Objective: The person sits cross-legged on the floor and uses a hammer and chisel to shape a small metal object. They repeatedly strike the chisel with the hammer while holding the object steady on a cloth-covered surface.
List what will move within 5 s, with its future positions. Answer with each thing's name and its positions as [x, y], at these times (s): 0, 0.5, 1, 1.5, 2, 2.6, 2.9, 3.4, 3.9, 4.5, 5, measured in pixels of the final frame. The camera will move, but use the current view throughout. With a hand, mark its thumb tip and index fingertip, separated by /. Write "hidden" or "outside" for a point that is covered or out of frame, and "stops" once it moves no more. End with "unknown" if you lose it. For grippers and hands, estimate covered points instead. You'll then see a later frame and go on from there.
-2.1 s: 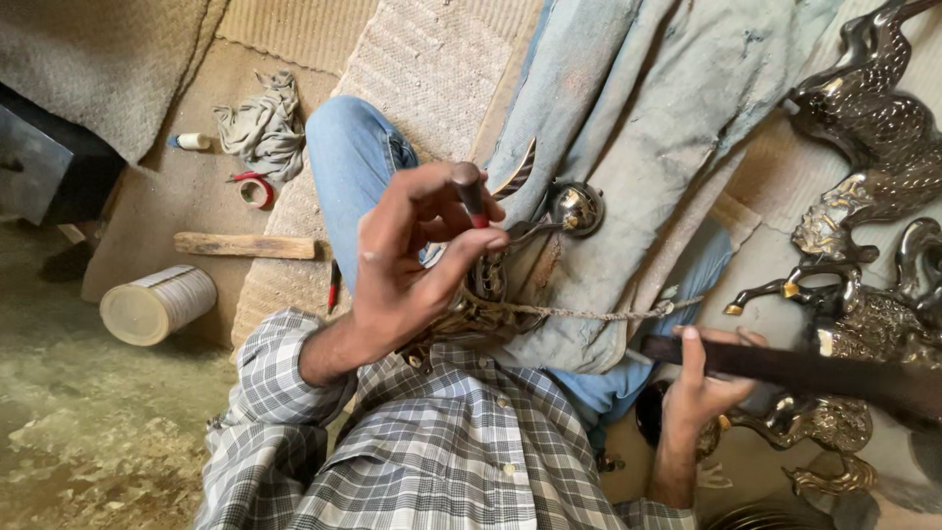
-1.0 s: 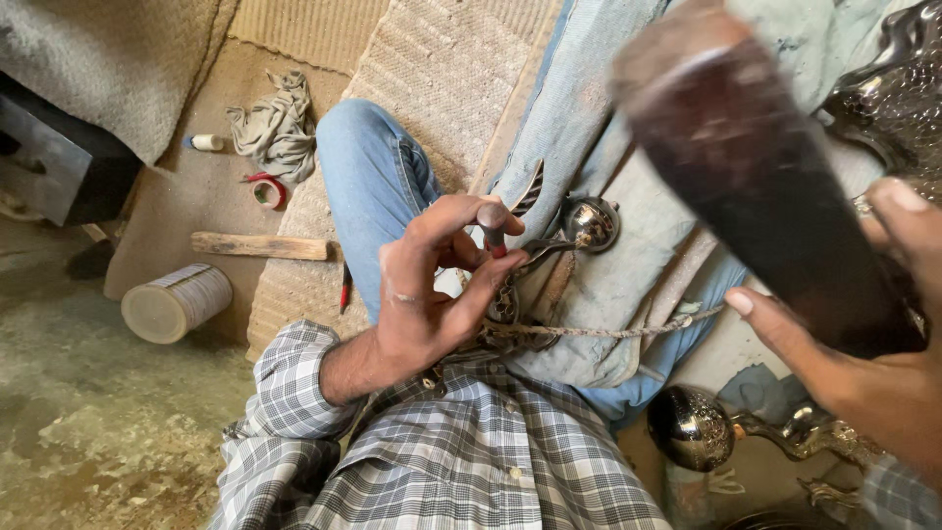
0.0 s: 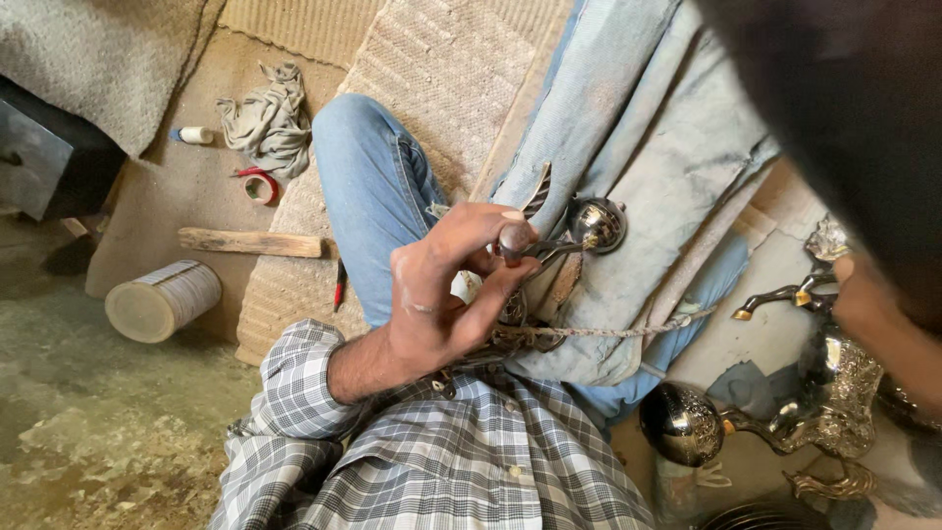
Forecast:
metal chisel with red band: [512, 250] [506, 243] [515, 221] [564, 227] [555, 238] [529, 249] [509, 244] [481, 225] [448, 226] [411, 248] [397, 262]
dark wooden mallet bar: [861, 147] [678, 217] [685, 207] [806, 253] [802, 374] [701, 275] [755, 225] [650, 225] [648, 203] [598, 229] [566, 239]
left hand: [523, 258]/[511, 216] [508, 244]/[511, 204] [519, 228]/[532, 178] [544, 251]/[585, 196] [542, 262]/[599, 205] [510, 247]/[549, 222] [491, 256]/[522, 215] [464, 232]/[477, 188] [446, 239]/[439, 183] [429, 257]/[400, 207] [421, 273]/[380, 233]
right hand: [793, 313]/[761, 238] [759, 290]/[758, 193] [752, 294]/[753, 187] [716, 360]/[782, 280] [735, 349]/[779, 331] [679, 336]/[741, 253] [685, 317]/[722, 238] [694, 291]/[716, 198] [728, 281]/[730, 184] [705, 270]/[639, 199] [685, 292]/[612, 210]

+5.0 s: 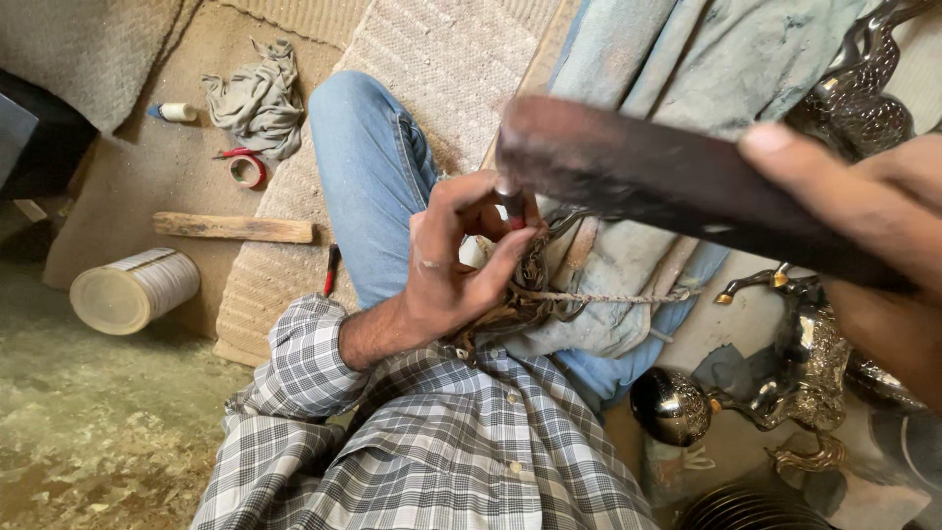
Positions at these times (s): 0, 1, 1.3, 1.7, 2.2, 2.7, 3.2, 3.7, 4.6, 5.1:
metal chisel with red band: [514, 213] [482, 202] [546, 232] [609, 312] [616, 336] [637, 361] [622, 390] [615, 386] [627, 339] [624, 356]
dark wooden mallet bar: [692, 188] [692, 198] [881, 405] [818, 413] [837, 521] [828, 412] [827, 494] outside [814, 453] [808, 524]
left hand: [531, 227]/[506, 180] [513, 216]/[472, 174] [552, 251]/[561, 200] [597, 317]/[640, 306] [588, 320]/[655, 339] [603, 333]/[695, 356] [586, 406]/[680, 401] [581, 396]/[645, 386] [599, 361]/[694, 334] [582, 364]/[637, 346]
right hand: [811, 238]/[769, 149] [816, 285]/[788, 197] [750, 421]/[808, 362] [691, 433]/[799, 402] [781, 457]/[845, 468] [712, 426]/[799, 411] [718, 446]/[866, 486] [727, 450]/[779, 473] [698, 416]/[846, 468] [753, 463]/outside

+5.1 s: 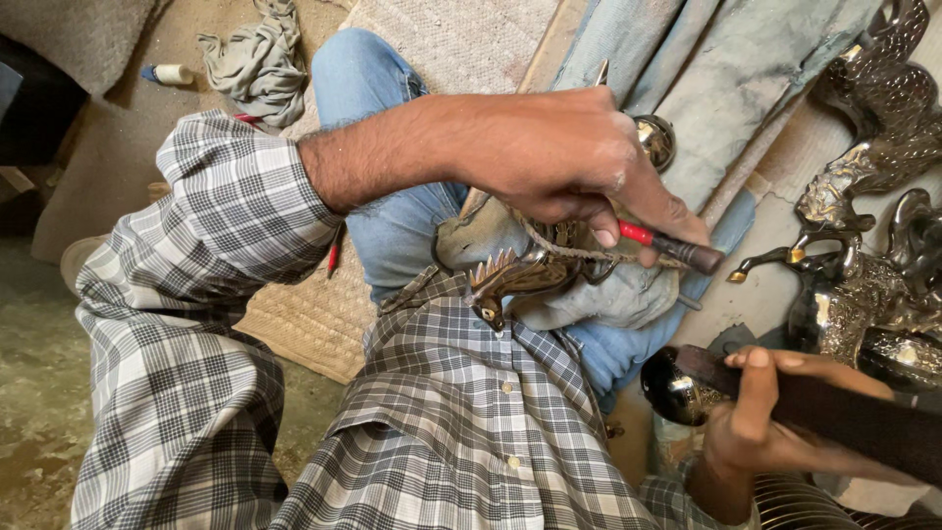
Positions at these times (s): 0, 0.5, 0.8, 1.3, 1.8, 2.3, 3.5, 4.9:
metal chisel with red band: [655, 241] [645, 236] [641, 225] [620, 190] [557, 155] [516, 138] [508, 98] [481, 111]
dark wooden mallet bar: [824, 415] [765, 298] [844, 289] [862, 326] [883, 205] [730, 98] outside outside
left hand: [614, 251]/[668, 232] [607, 244]/[632, 230] [605, 216]/[667, 210] [554, 162]/[642, 164] [552, 171]/[567, 130] [523, 158]/[523, 113] [528, 128]/[494, 56] [510, 138]/[469, 87]
right hand: [770, 366]/outside [731, 314]/[782, 301] [745, 307]/[877, 282] [780, 302]/[886, 276] [813, 245]/[836, 193] [788, 163]/[740, 81] [810, 51]/outside [791, 32]/outside

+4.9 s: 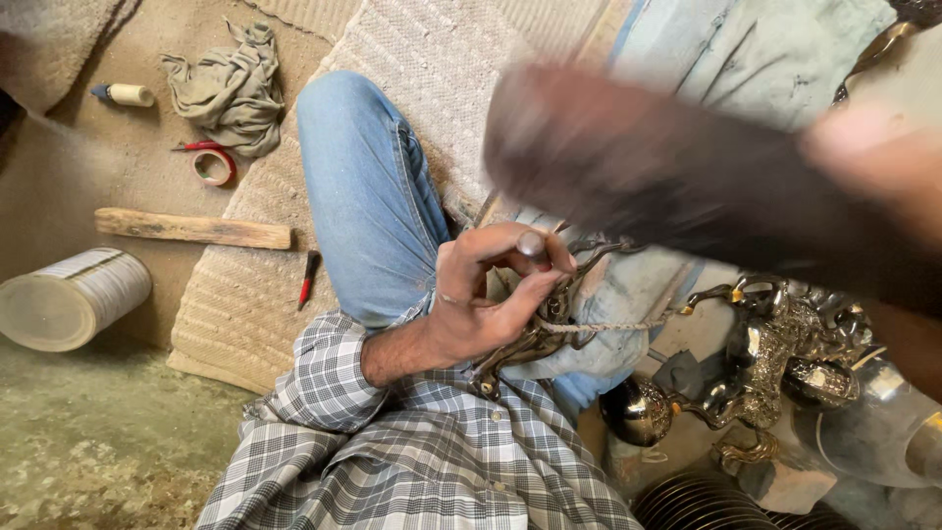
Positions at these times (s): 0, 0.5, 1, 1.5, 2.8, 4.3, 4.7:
metal chisel with red band: [533, 253] [523, 247] [514, 241] [514, 260] [398, 253] [591, 314] [597, 315]
dark wooden mallet bar: [706, 184] [655, 243] [689, 160] [627, 229] [683, 236] [660, 434] [673, 473]
left hand: [552, 273]/[528, 240] [546, 278]/[521, 242] [534, 258]/[512, 218] [521, 266]/[495, 237] [427, 261]/[380, 231] [554, 308]/[632, 346] [557, 309]/[581, 321]
right hand: [784, 259]/[724, 203] [807, 253]/[710, 217] [816, 257]/[741, 180] [777, 230]/[674, 189] [612, 332]/[654, 248] [606, 376]/[633, 399] [646, 401]/[710, 446]

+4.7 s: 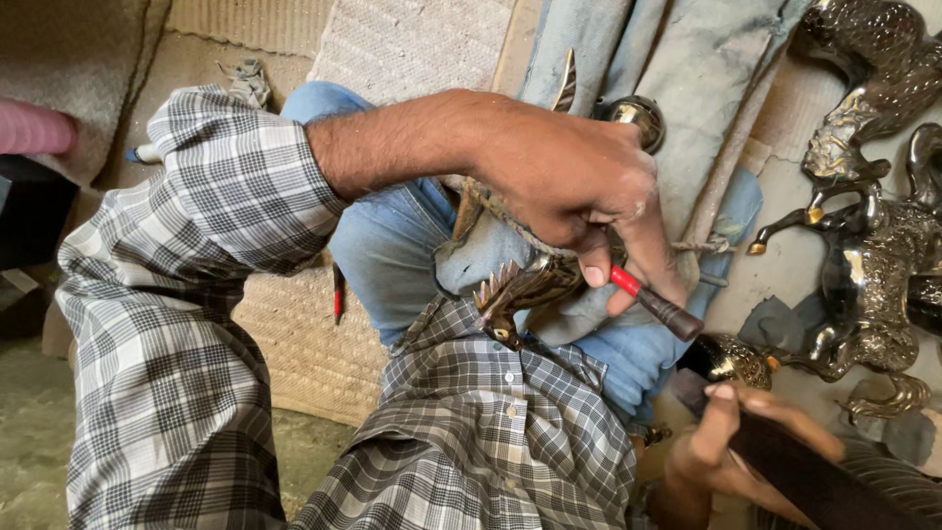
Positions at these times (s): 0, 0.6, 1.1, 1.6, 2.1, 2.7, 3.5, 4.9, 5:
metal chisel with red band: [639, 291] [619, 179] [595, 179] [596, 181] [627, 189] [643, 207] [630, 268] [657, 265] [658, 270]
dark wooden mallet bar: [787, 464] [816, 325] [884, 214] [936, 191] [806, 187] [782, 241] [843, 370] [816, 432] [817, 444]
left hand: [592, 294]/[623, 302] [621, 184]/[665, 133] [588, 201]/[612, 152] [589, 200]/[603, 148] [608, 199]/[647, 145] [616, 222]/[680, 181] [579, 245]/[657, 254] [616, 273]/[698, 267] [620, 276]/[708, 272]
right hand: [732, 385]/[826, 424] [722, 338]/[830, 322] [863, 311]/[909, 294] [854, 297]/[861, 291] [836, 273]/[865, 185] [786, 309]/[880, 225] [748, 346]/[782, 340] [722, 389]/[736, 385] [742, 390]/[748, 390]

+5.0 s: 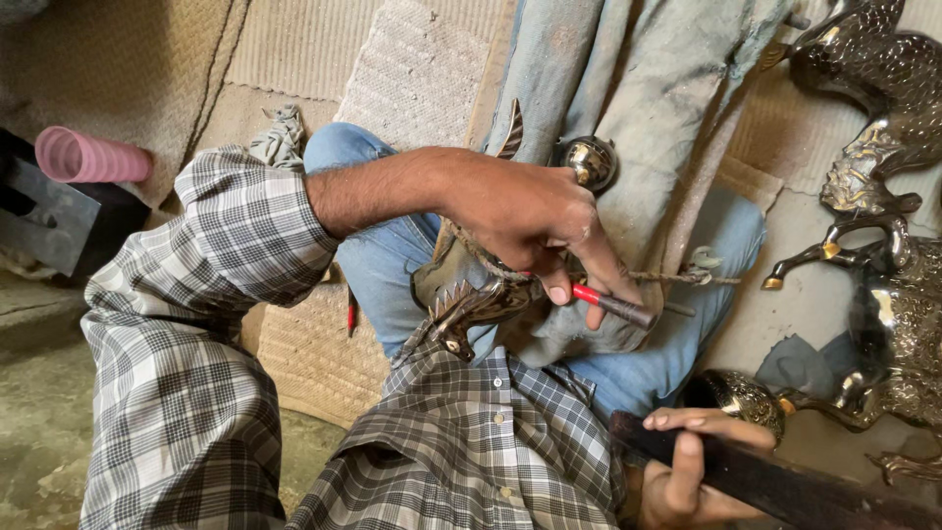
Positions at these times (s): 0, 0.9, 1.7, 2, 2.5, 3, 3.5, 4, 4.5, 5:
metal chisel with red band: [598, 299] [607, 290] [526, 235] [510, 240] [535, 246] [559, 251] [593, 257] [602, 284] [603, 256] [601, 262]
dark wooden mallet bar: [773, 480] [749, 355] [797, 273] [700, 221] [655, 244] [766, 225] [724, 273] [825, 340] [817, 326] [829, 295]
left hand: [563, 304]/[643, 303] [553, 281]/[618, 284] [537, 255]/[520, 204] [533, 256]/[502, 211] [521, 269]/[497, 228] [549, 257]/[571, 225] [562, 273]/[613, 227] [571, 287]/[633, 268] [573, 280]/[629, 229] [569, 278]/[625, 235]
right hand: [701, 420]/[713, 422] [691, 382]/[775, 364] [727, 326]/[835, 283] [773, 308]/[793, 237] [788, 281]/[724, 239] [813, 322]/[779, 225] [757, 338]/[790, 258] [716, 371]/[779, 322] [715, 361]/[848, 330] [720, 347]/[814, 279]

